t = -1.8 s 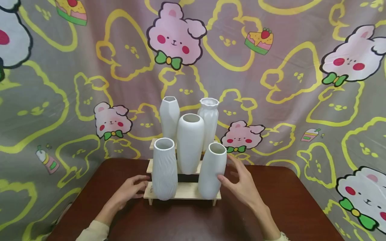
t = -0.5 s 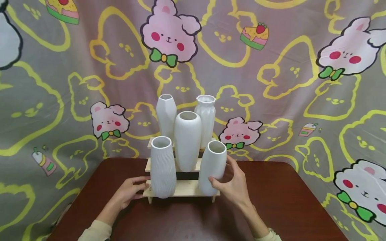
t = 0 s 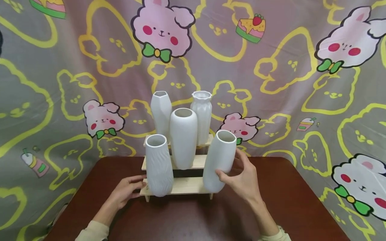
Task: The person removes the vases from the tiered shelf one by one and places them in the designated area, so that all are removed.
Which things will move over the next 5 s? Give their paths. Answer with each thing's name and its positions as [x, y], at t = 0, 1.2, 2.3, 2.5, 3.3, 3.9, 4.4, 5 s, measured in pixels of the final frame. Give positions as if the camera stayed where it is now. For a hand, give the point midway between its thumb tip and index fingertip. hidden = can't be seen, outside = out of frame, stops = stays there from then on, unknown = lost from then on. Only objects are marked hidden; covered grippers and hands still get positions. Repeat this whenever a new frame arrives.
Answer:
smooth white tapered vase: [219, 162] [253, 153] [274, 159] stops
right hand: [224, 160] [257, 150] [278, 157] [280, 157] [284, 155] [283, 149] [242, 152] [179, 172]

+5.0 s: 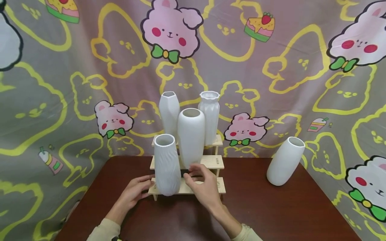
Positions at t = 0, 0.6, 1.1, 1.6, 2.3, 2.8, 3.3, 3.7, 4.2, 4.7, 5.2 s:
white wavy-textured vase: [167, 165] [168, 165] [167, 165] [168, 166] [195, 170] [222, 170] [246, 166] [254, 161] [260, 159] stops
right hand: [187, 172] [167, 174] [166, 176] [166, 177] [192, 181] [220, 182] [242, 178] [252, 172] [256, 169] stops

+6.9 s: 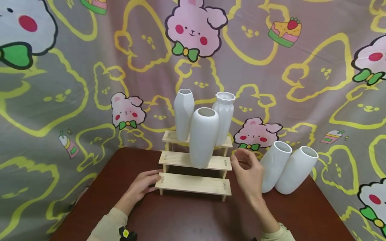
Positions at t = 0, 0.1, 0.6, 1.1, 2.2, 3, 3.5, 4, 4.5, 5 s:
large white rounded vase: [203, 138] [203, 138] [203, 138] [203, 138] [214, 145] [243, 158] [252, 164] [248, 164] [246, 159] [242, 158]
right hand: [234, 154] [228, 152] [207, 148] [203, 147] [213, 154] [242, 168] [250, 174] [248, 173] [245, 168] [243, 165]

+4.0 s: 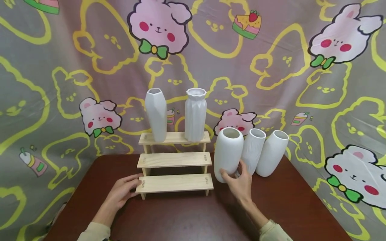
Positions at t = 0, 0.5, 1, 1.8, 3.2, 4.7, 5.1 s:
large white rounded vase: [228, 155] [226, 150] [222, 149] [223, 152] [220, 156] stops
white ribbed vase with ruffled rim: [195, 115] [195, 115] [195, 115] [195, 115] [195, 115] [188, 116] [188, 117]
left hand: [141, 178] [140, 178] [140, 178] [140, 178] [140, 177] [148, 172] [148, 173]
right hand: [229, 163] [226, 159] [224, 157] [223, 160] [217, 128] [191, 116] [190, 116]

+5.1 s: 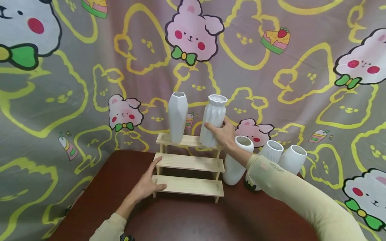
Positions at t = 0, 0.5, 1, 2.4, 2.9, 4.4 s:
white ribbed vase with ruffled rim: [213, 121] [220, 121] [237, 132] [285, 180] [286, 183] [285, 186]
right hand: [210, 121] [217, 121] [234, 133] [283, 181] [284, 184] [307, 176]

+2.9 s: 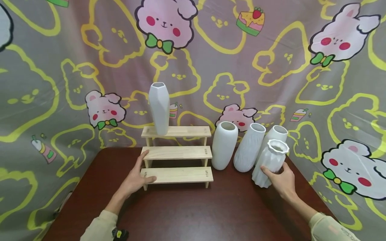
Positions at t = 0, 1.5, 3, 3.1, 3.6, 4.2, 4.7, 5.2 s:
white faceted vase: [160, 108] [160, 108] [160, 108] [160, 108] [159, 107] [159, 108] [163, 108] [177, 120]
right hand: [268, 165] [287, 155] [171, 125] [166, 124] [158, 120] [156, 122] [158, 124] [172, 136]

